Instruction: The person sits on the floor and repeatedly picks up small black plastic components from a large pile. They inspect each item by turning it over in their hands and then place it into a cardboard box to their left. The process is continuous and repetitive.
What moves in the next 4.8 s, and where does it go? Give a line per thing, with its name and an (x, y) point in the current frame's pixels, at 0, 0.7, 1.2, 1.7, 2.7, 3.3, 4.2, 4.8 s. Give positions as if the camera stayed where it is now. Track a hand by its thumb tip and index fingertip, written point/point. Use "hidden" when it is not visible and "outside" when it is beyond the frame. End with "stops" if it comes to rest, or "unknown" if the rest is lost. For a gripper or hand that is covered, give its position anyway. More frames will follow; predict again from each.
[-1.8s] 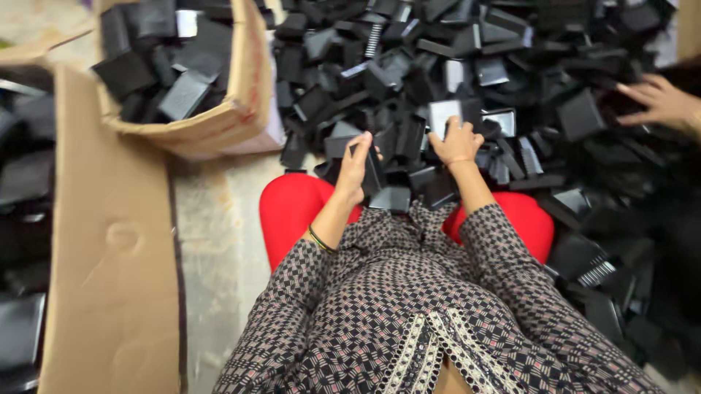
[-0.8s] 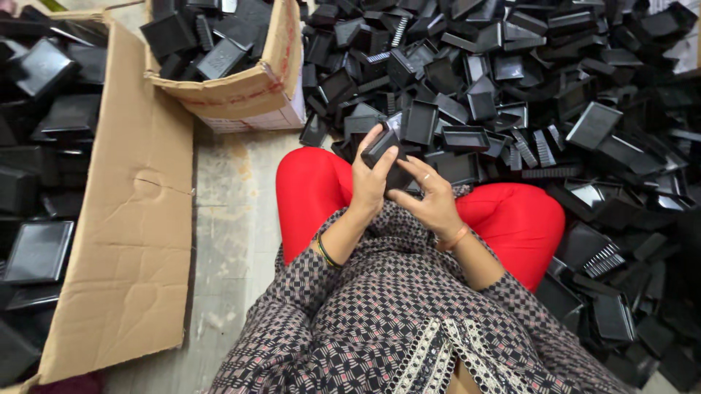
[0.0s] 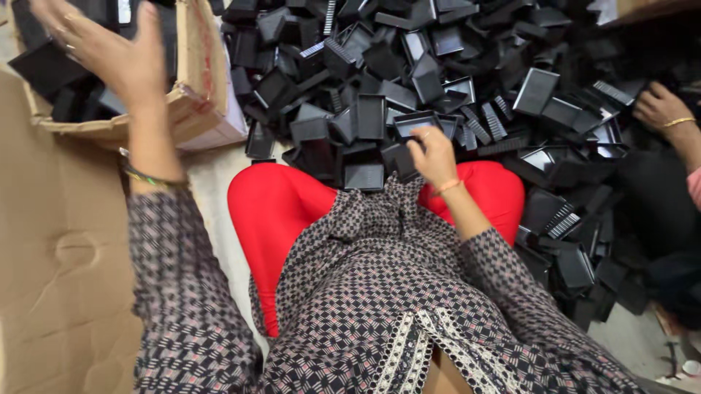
black plastic case half: (416, 125) (329, 172) (358, 155) (349, 146) hidden hidden hidden hidden
black plastic case half: hidden (423, 72) (367, 149) (359, 152) hidden hidden hidden hidden
black plastic case half: hidden (398, 93) (398, 93) (398, 93) (397, 93) (364, 144) (364, 173) (354, 157)
black plastic case half: hidden hidden hidden hidden hidden hidden (379, 130) (363, 156)
left hand: (162, 22)/outside (317, 152)/(320, 140) (349, 133)/(367, 136) (324, 125)/(340, 107) (162, 36)/(67, 27) (343, 136)/(352, 120) (366, 134)/(379, 139) (312, 127)/(347, 119)
right hand: (406, 148)/(409, 137) (406, 84)/(426, 72) (382, 174)/(379, 147) (357, 177)/(364, 144) (395, 112)/(400, 96) (385, 137)/(370, 145) (414, 125)/(411, 120) (368, 172)/(371, 141)

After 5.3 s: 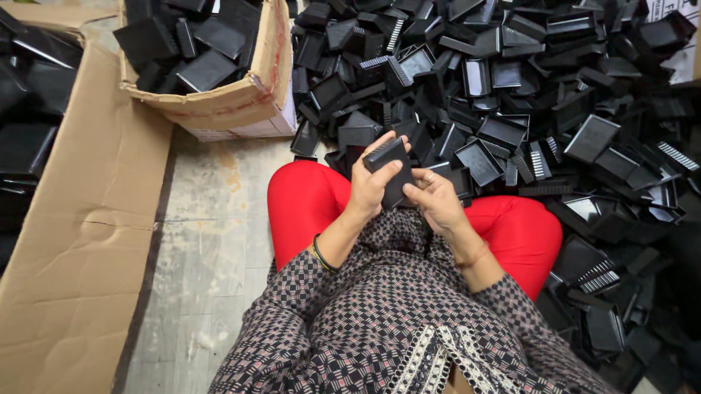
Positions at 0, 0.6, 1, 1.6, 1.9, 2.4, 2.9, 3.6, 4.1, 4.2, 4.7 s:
black plastic case half: (388, 170) (287, 82) (215, 20) (215, 20) (215, 20) (215, 20) (215, 20) hidden hidden hidden hidden
black plastic case half: (391, 172) (290, 83) (215, 17) (215, 17) (215, 17) (215, 17) (215, 17) hidden hidden hidden hidden
black plastic case half: hidden (454, 142) (468, 136) (377, 174) (385, 200) (399, 169) (384, 159) hidden hidden hidden hidden
black plastic case half: hidden hidden hidden (463, 116) (426, 179) (409, 168) (388, 163) hidden hidden hidden hidden
black plastic case half: hidden hidden hidden hidden hidden hidden hidden hidden (466, 103) (442, 137) (391, 158)
left hand: (394, 165)/(389, 137) (299, 51)/(258, 21) (404, 162)/(399, 149) (378, 155)/(373, 141) (396, 159)/(404, 161) (382, 136)/(397, 136) (393, 154)/(386, 125) (338, 83)/(307, 56) (392, 155)/(388, 139) (403, 150)/(398, 124) (380, 129)/(389, 116)
right hand: (404, 186)/(401, 170) (439, 146)/(461, 131) (476, 141)/(483, 136) (447, 124)/(448, 118) (443, 155)/(435, 148) (408, 185)/(419, 156) (402, 179)/(403, 157) (452, 141)/(457, 133) (471, 105)/(475, 96) (458, 128)/(459, 121) (463, 100)/(482, 69)

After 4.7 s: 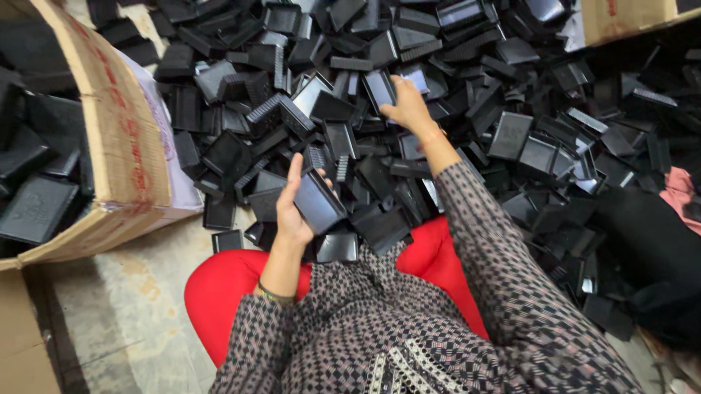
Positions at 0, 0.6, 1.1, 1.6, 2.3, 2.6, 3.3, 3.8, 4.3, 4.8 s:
black plastic case half: (319, 202) (314, 227) (357, 197) (334, 243) (276, 227) (220, 203) (29, 124) (29, 124) hidden hidden
black plastic case half: hidden (367, 135) (361, 199) (344, 245) (280, 227) (223, 203) (28, 120) (28, 120) hidden hidden
black plastic case half: hidden hidden hidden hidden hidden hidden (343, 228) (313, 247) (306, 203) (209, 267)
black plastic case half: hidden hidden hidden hidden hidden hidden hidden (397, 88) (318, 202) (221, 265)
left hand: (295, 180)/(301, 157) (298, 205)/(297, 196) (350, 201)/(351, 201) (295, 221)/(324, 195) (269, 217)/(240, 207) unknown
right hand: (376, 110)/(385, 73) (368, 143)/(363, 125) (362, 231)/(376, 190) (344, 274)/(341, 233) (329, 240)/(323, 218) (359, 205)/(358, 189) (343, 204)/(334, 193) (399, 114)/(407, 94) (317, 239)/(306, 209) (243, 280)/(217, 252)

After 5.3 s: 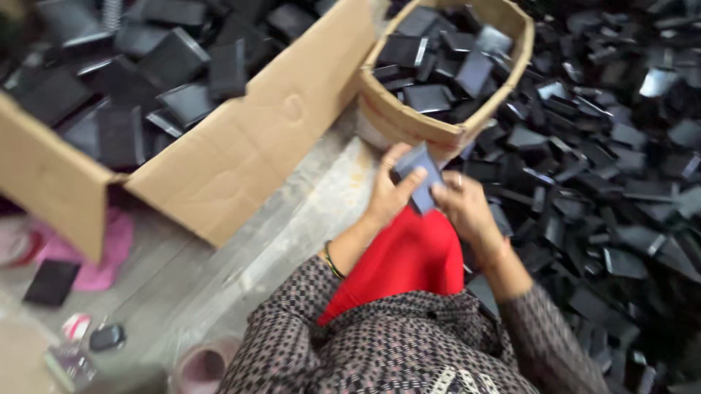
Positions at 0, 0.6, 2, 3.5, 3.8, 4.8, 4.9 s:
small cardboard box: (444, 77) (457, 52) (448, 84) hidden (229, 61) hidden hidden
black plastic case half: hidden hidden hidden (406, 150) (406, 150) (509, 165) (539, 221)
black plastic case half: hidden hidden hidden (426, 148) (426, 148) (517, 163) (548, 220)
left hand: (422, 177)/(412, 147) (421, 119)/(417, 99) (488, 110)/(466, 105) unknown
right hand: (441, 180)/(436, 178) (410, 152)/(391, 155) (455, 161)/(441, 136) (472, 206)/(476, 202) (523, 298)/(530, 289) (504, 285)/(524, 272) (507, 283)/(541, 268)

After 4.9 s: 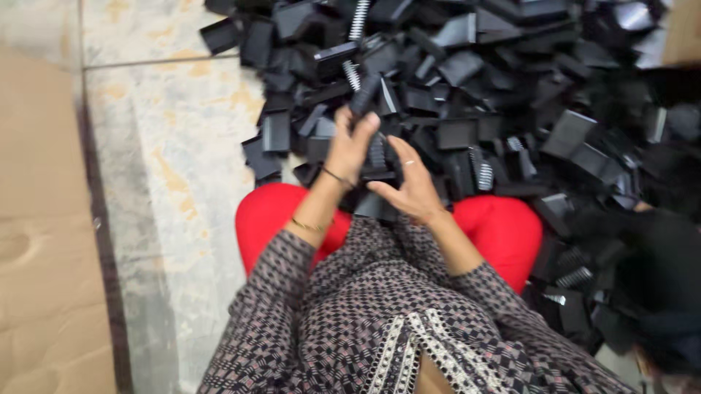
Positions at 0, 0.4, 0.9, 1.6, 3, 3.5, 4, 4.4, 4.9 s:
small cardboard box: outside outside outside outside outside outside outside outside (87, 25)
black plastic case half: (364, 98) (363, 155) (362, 171) (417, 186) (345, 215) (276, 223) (269, 88) hidden hidden
black plastic case half: (368, 94) (438, 157) hidden hidden hidden hidden hidden hidden hidden
black plastic case half: hidden hidden (493, 67) (423, 190) (350, 216) (280, 221) (273, 88) hidden hidden
left hand: (365, 116)/(355, 104) (367, 159)/(361, 150) (340, 166)/(370, 155) (410, 174)/(403, 164) (341, 194)/(337, 185) (271, 213)/(263, 206) (99, 188)/outside (82, 27)/outside (142, 99)/outside
right hand: (379, 183)/(393, 147) (424, 179)/(433, 171) (469, 74)/(494, 57) (417, 206)/(440, 174) (368, 218)/(357, 202) (304, 216)/(290, 204) (290, 102)/(283, 78) unknown

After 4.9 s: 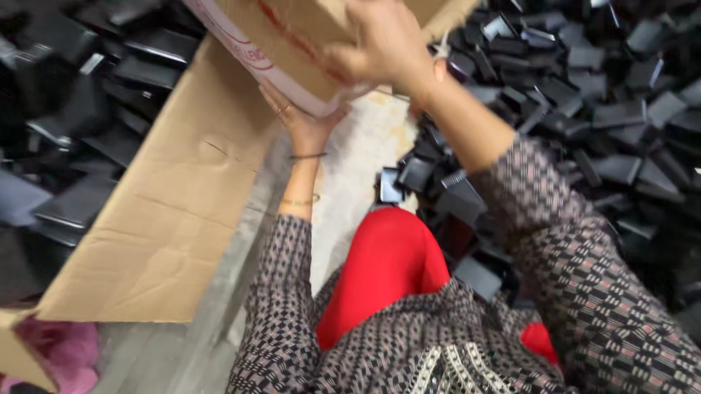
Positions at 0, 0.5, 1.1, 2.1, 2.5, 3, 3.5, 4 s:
small cardboard box: (329, 38) (328, 98) (356, 104) (336, 125) (299, 109) (372, 110) (432, 100) (404, 95)
left hand: (349, 104)/(257, 79) (263, 139)/(233, 98) (377, 94)/(340, 53) (247, 92)/(256, 72) (183, 106)/(188, 77) (279, 81)/(283, 61) (357, 72)/(354, 56) (339, 93)/(327, 70)
right hand: (324, 59)/(349, 33) (283, 132)/(297, 108) (380, 175)/(385, 169) (331, 195)/(352, 190) (322, 194)/(339, 187) (365, 188)/(390, 187) (439, 166)/(470, 161) (488, 225)/(506, 199)

